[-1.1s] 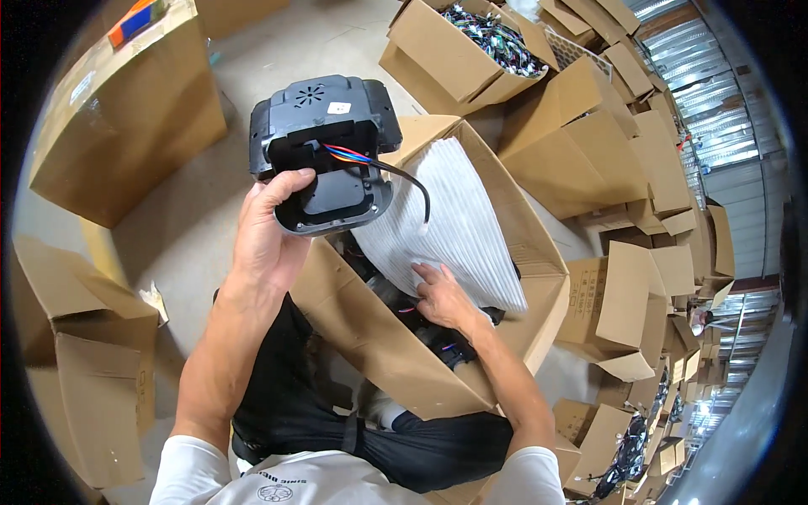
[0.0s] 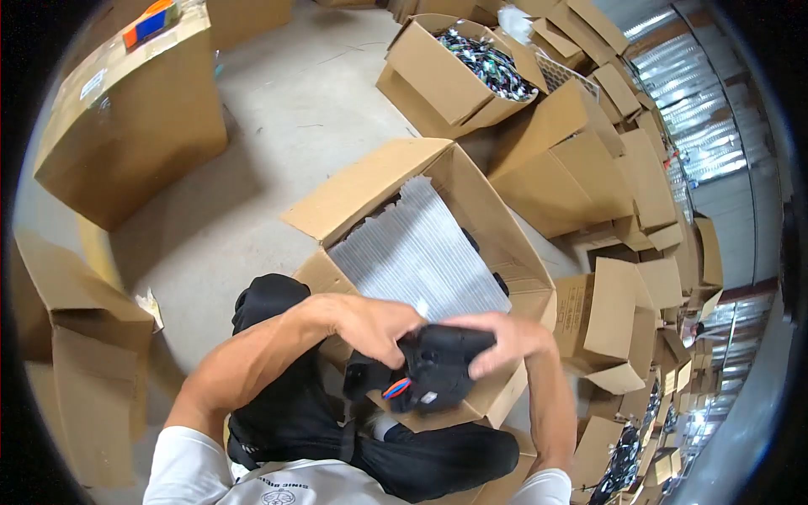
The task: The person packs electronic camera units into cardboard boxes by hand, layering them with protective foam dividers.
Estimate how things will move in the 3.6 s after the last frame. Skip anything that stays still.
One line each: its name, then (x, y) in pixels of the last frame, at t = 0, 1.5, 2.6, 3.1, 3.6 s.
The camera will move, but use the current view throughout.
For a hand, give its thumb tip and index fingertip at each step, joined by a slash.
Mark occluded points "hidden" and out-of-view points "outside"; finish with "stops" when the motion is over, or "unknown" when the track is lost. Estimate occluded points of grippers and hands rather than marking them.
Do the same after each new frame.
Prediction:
black camera unit with cable: (423, 366) (392, 243) (383, 225) (393, 232) (393, 232)
open cardboard packing box: (427, 271) (427, 271) (427, 271) (440, 284) (446, 287)
left hand: (401, 359)/(420, 350) (379, 202)/(380, 203) (389, 206)/(388, 204) (391, 339)/(398, 312) (387, 326)/(383, 317)
right hand: (477, 378)/(447, 320) (394, 264)/(397, 258) (382, 239)/(402, 206) (410, 382)/(411, 359) (432, 364)/(438, 358)

